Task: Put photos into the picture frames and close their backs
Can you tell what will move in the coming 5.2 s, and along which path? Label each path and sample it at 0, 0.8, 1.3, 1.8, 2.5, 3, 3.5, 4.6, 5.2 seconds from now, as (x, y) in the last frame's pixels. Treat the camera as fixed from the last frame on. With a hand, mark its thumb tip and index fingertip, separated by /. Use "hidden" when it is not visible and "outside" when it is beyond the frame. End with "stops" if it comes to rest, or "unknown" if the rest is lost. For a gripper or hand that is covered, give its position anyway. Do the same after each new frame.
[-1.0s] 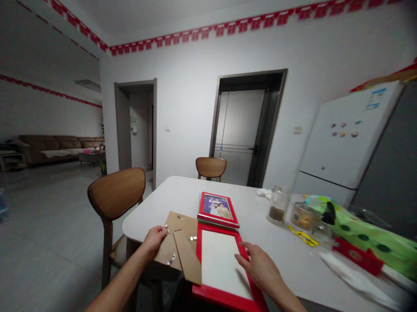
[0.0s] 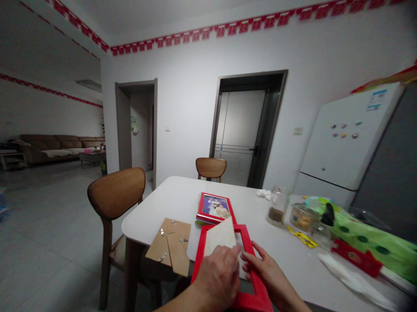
brown frame backing board: (171, 244) (171, 244) (171, 244) (171, 244) (171, 244) (171, 244) (170, 244) (227, 260) (225, 259)
photo of couple in red dress and dark suit: (222, 242) (199, 255) (199, 255) (208, 233) (235, 264) (230, 261) (226, 260) hidden hidden
left hand: (235, 273)/(242, 247) (176, 260)/(176, 246) (196, 282)/(206, 261) (199, 237)/(204, 231) outside/(214, 271) outside/(218, 279) (172, 286)/(179, 254) (222, 290)/(223, 274) outside/(222, 280)
right hand: (242, 250)/(249, 239) (252, 260)/(251, 256) (255, 258)/(253, 260) (222, 252)/(216, 256) (244, 253)/(236, 245) (239, 251)/(241, 254) (228, 252)/(228, 244) (247, 282)/(241, 269) (242, 283)/(236, 272)

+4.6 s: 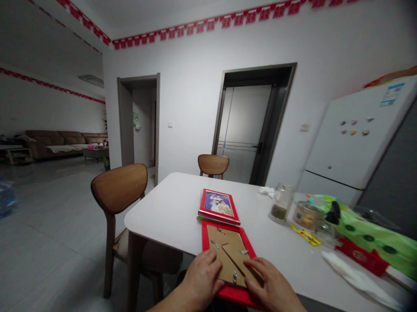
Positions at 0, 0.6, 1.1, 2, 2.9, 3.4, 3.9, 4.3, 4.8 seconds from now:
red picture frame: (229, 257) (228, 256) (227, 256) (223, 256) (222, 255) stops
brown frame backing board: (229, 254) (226, 253) (226, 253) (222, 252) (222, 252) (222, 252) (222, 252) (222, 252) (217, 255)
left hand: (224, 283)/(224, 268) (226, 310)/(223, 273) (220, 296)/(217, 261) (217, 295)/(215, 265) (215, 297)/(213, 263) (214, 295)/(213, 265) (216, 296)/(213, 272) (215, 297)/(213, 267) (213, 303)/(210, 265)
right hand: (248, 276)/(242, 263) (243, 277)/(238, 266) (234, 301)/(223, 276) (231, 268)/(234, 250) (224, 251)/(223, 246) (210, 248)/(206, 249) (212, 246)/(207, 248) (212, 241)/(208, 241) (216, 227)/(217, 229)

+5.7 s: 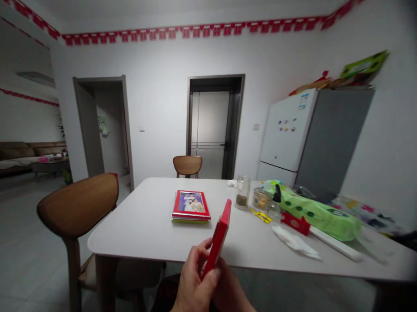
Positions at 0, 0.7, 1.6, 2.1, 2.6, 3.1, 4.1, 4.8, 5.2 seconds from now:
red picture frame: (218, 240) (247, 234) (242, 236) stops
red picture frame: (191, 204) (191, 204) (190, 206) (204, 217) (192, 254) stops
brown frame backing board: hidden hidden hidden (205, 223) (191, 251) (189, 253) stops
left hand: (217, 271)/(215, 261) (238, 256)/(233, 238) (187, 218)/(186, 222) (196, 241)/(197, 224) (214, 293)/(217, 269) (209, 298)/(212, 275) (168, 256)/(173, 239) stops
right hand: (213, 254)/(204, 253) (260, 230)/(258, 231) (192, 222)/(190, 218) (215, 209)/(211, 206) (207, 243)/(204, 231) (208, 247)/(204, 244) (178, 235)/(178, 238) (190, 266)/(182, 261) (189, 266)/(184, 257)

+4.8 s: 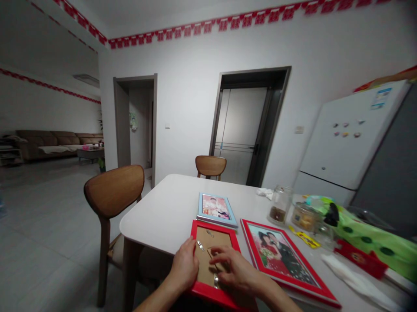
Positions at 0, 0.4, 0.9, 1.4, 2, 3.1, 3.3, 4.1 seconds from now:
brown frame backing board: (215, 257) (214, 257) (215, 252) (184, 232) (167, 236) stops
purple wedding photo: hidden hidden hidden (219, 261) (222, 260) (193, 249) stops
left hand: (194, 258)/(199, 241) (194, 258)/(200, 241) (201, 254)/(197, 238) (170, 225)/(170, 232) (187, 251)/(186, 235) (176, 255)/(175, 238) (177, 258)/(175, 240) (181, 278)/(196, 256)
right hand: (220, 275)/(209, 267) (218, 274)/(212, 263) (228, 262)/(220, 245) (232, 251)/(231, 242) (245, 255)/(243, 237) (244, 257)/(241, 245) (242, 258)/(241, 255) (241, 257)/(240, 260)

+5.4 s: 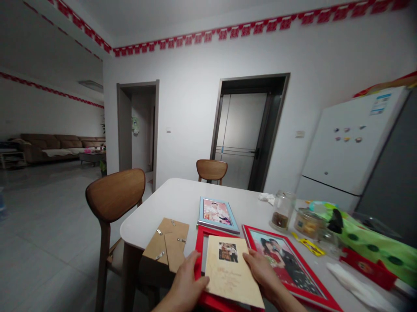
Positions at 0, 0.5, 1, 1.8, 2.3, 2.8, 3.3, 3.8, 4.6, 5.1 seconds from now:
brown frame backing board: (167, 244) (167, 244) (167, 244) (190, 241) (221, 263) (223, 265) (224, 265) (220, 263) stops
purple wedding photo: hidden (225, 264) (220, 266) (221, 248) hidden hidden hidden hidden hidden hidden
left hand: (203, 277)/(199, 250) (215, 304)/(212, 276) (182, 292)/(190, 255) (192, 267)/(194, 249) (224, 307)/(224, 273) (223, 308)/(222, 276) outside/(223, 277) outside/(221, 277) outside/(219, 287) outside/(218, 287)

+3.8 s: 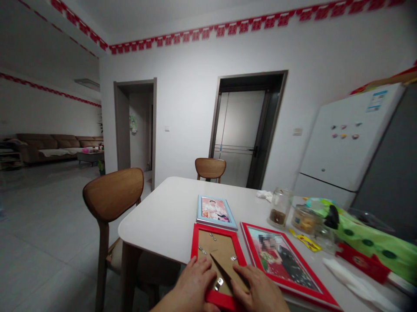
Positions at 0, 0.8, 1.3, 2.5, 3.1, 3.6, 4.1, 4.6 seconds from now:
left hand: outside/(219, 274) outside/(217, 283) outside/(216, 283) outside/(216, 284) outside/(215, 286) outside/(213, 284) (218, 311)/(210, 284) outside/(210, 284)
right hand: (235, 278)/(232, 266) (232, 264)/(227, 260) (231, 261)/(226, 263) (211, 233)/(211, 235) (203, 244)/(203, 243) (203, 248)/(199, 249) (217, 299)/(213, 299) (233, 258)/(230, 257)

